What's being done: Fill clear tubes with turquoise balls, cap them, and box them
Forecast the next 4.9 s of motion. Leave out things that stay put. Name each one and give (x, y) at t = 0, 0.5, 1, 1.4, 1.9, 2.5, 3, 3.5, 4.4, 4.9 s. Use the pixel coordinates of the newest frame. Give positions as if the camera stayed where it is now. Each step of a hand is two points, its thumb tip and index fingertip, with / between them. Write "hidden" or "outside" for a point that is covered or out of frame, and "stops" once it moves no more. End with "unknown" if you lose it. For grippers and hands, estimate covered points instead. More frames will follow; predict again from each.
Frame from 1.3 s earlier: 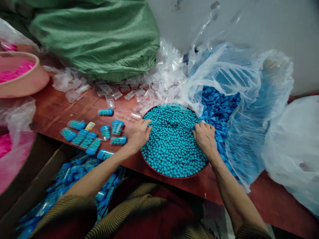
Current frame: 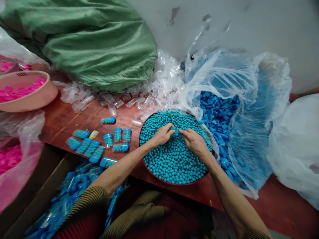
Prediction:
clear tube of turquoise balls: (170, 131) (169, 135) (172, 137) (172, 139) (172, 140) (172, 142) (173, 140) (174, 147) hidden hidden
blue plastic cap: (177, 132) (179, 138) (176, 135) (175, 136) (175, 137) (174, 139) (175, 138) (173, 139) hidden hidden
left hand: (174, 131)/(175, 130) (172, 134)/(172, 133) (174, 140)/(176, 130) (175, 141)/(177, 130) (178, 146)/(177, 131) (178, 146)/(178, 137) (178, 145)/(178, 132) (178, 143)/(177, 138) (125, 136)/(125, 130) (124, 140)/(124, 136)
right hand: (182, 134)/(178, 129) (181, 137)/(177, 136) (178, 136)/(176, 138) (179, 137)/(177, 139) (179, 138)/(178, 139) (178, 142)/(175, 143) (178, 140)/(175, 134) (167, 152)/(172, 135) (164, 158)/(160, 152) (168, 113)/(167, 106)

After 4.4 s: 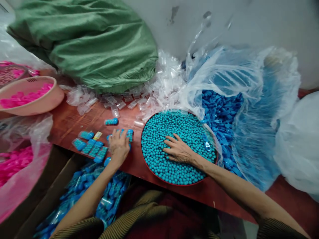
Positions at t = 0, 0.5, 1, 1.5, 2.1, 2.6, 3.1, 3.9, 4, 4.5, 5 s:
handful of clear tubes: hidden (167, 104) (167, 106) (173, 123) hidden hidden hidden hidden hidden hidden hidden
left hand: (128, 137)/(127, 131) (127, 141)/(126, 137) (154, 106)/(153, 102) (169, 119)/(174, 116) (171, 141)/(174, 138) (176, 150)/(181, 142) (173, 146)/(173, 142) (153, 137)/(153, 131) (151, 140)/(152, 135) (161, 162)/(162, 156) (165, 159)/(171, 148)
right hand: (166, 158)/(162, 153) (169, 113)/(168, 106) (175, 108)/(174, 107) (178, 125)/(174, 120) (190, 136)/(188, 127) (183, 151)/(178, 148) (180, 147)/(180, 147) (184, 146)/(183, 141) (176, 144)/(172, 136) (165, 152)/(162, 151) unknown

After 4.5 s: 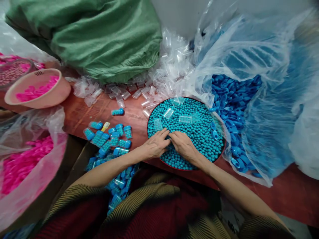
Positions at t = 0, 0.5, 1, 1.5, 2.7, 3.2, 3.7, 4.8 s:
left hand: (166, 149)/(168, 144) (170, 146)/(176, 136) (170, 146)/(174, 141) (169, 147)/(173, 141) (177, 145)/(182, 135) (180, 146)/(180, 128) (182, 142)/(184, 132) (177, 147)/(182, 126)

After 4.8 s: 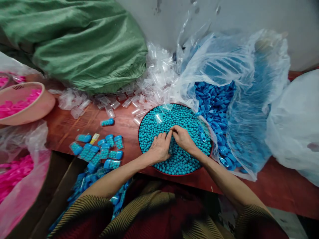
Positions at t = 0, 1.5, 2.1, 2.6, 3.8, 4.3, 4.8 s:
bunch of clear tubes with balls: (171, 145) (175, 144) (164, 136) (160, 137) (163, 134) (166, 137) hidden
left hand: (169, 152)/(172, 132) (171, 151)/(177, 129) (161, 142)/(166, 120) (159, 145)/(161, 123) (173, 138)/(166, 121) (170, 141)/(163, 125) (170, 143)/(168, 139)
right hand: (174, 130)/(169, 130) (180, 137)/(176, 135) (166, 155)/(164, 152) (177, 120)/(173, 118) (166, 123)/(165, 119) (199, 138)/(197, 134) (188, 143)/(183, 138)

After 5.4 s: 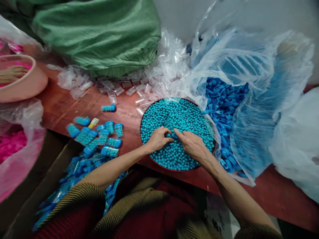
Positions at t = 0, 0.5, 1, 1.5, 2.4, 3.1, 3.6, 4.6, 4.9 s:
clear tube of turquoise balls: (168, 135) (168, 132) (168, 132) (170, 133) (171, 135) (173, 139) (173, 138) (171, 145) (169, 146)
left hand: (173, 140)/(170, 136) (172, 135)/(172, 132) (172, 133)/(170, 131) (175, 136)/(175, 126) (176, 138)/(175, 132) (179, 143)/(176, 136) (178, 138)/(177, 129) (179, 135)/(178, 131) (176, 137)/(173, 135)
right hand: (181, 139)/(173, 130) (180, 135)/(174, 129) (179, 134)/(175, 131) (178, 132)/(175, 134) (179, 134)/(177, 125) (178, 141)/(173, 133) (169, 147)/(173, 127) (163, 156)/(172, 127) (160, 152)/(166, 131)

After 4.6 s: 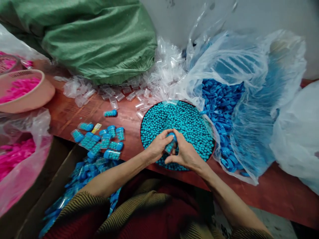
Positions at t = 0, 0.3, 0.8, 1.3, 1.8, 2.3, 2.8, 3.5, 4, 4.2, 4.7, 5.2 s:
clear tube of turquoise balls: (170, 145) (168, 146) (110, 130) hidden hidden hidden hidden hidden hidden hidden hidden hidden
blue plastic cap: (171, 137) (168, 136) (112, 128) hidden hidden hidden hidden hidden hidden hidden hidden hidden
handful of blue caps: hidden hidden hidden (219, 114) (197, 115) stops
clear tube of turquoise balls: hidden hidden hidden hidden hidden hidden (168, 129) (168, 133) (169, 133) (170, 133) (165, 137) (168, 137)
blue plastic cap: hidden hidden hidden hidden hidden hidden hidden (182, 129) (184, 133) (182, 133) (169, 137) (172, 134)
left hand: (177, 135)/(176, 132) (174, 137)/(171, 136) (117, 129)/(115, 126) (120, 125)/(118, 117) (177, 133)/(177, 128) (176, 135)/(177, 131) (170, 131)/(170, 129) (170, 137)/(167, 134) (171, 140)/(170, 136) (171, 140)/(170, 136) (173, 139)/(173, 134) (174, 139)/(173, 128)
right hand: (163, 157)/(170, 129) (160, 153)/(164, 132) (216, 123)/(217, 118) (217, 110)/(213, 108) (201, 116)/(196, 112) (189, 128)/(188, 127) (186, 134)/(187, 136) (186, 135)/(187, 130) (190, 133)/(184, 127) (185, 134)/(183, 132) (176, 142)/(169, 135) (177, 141)/(172, 137)

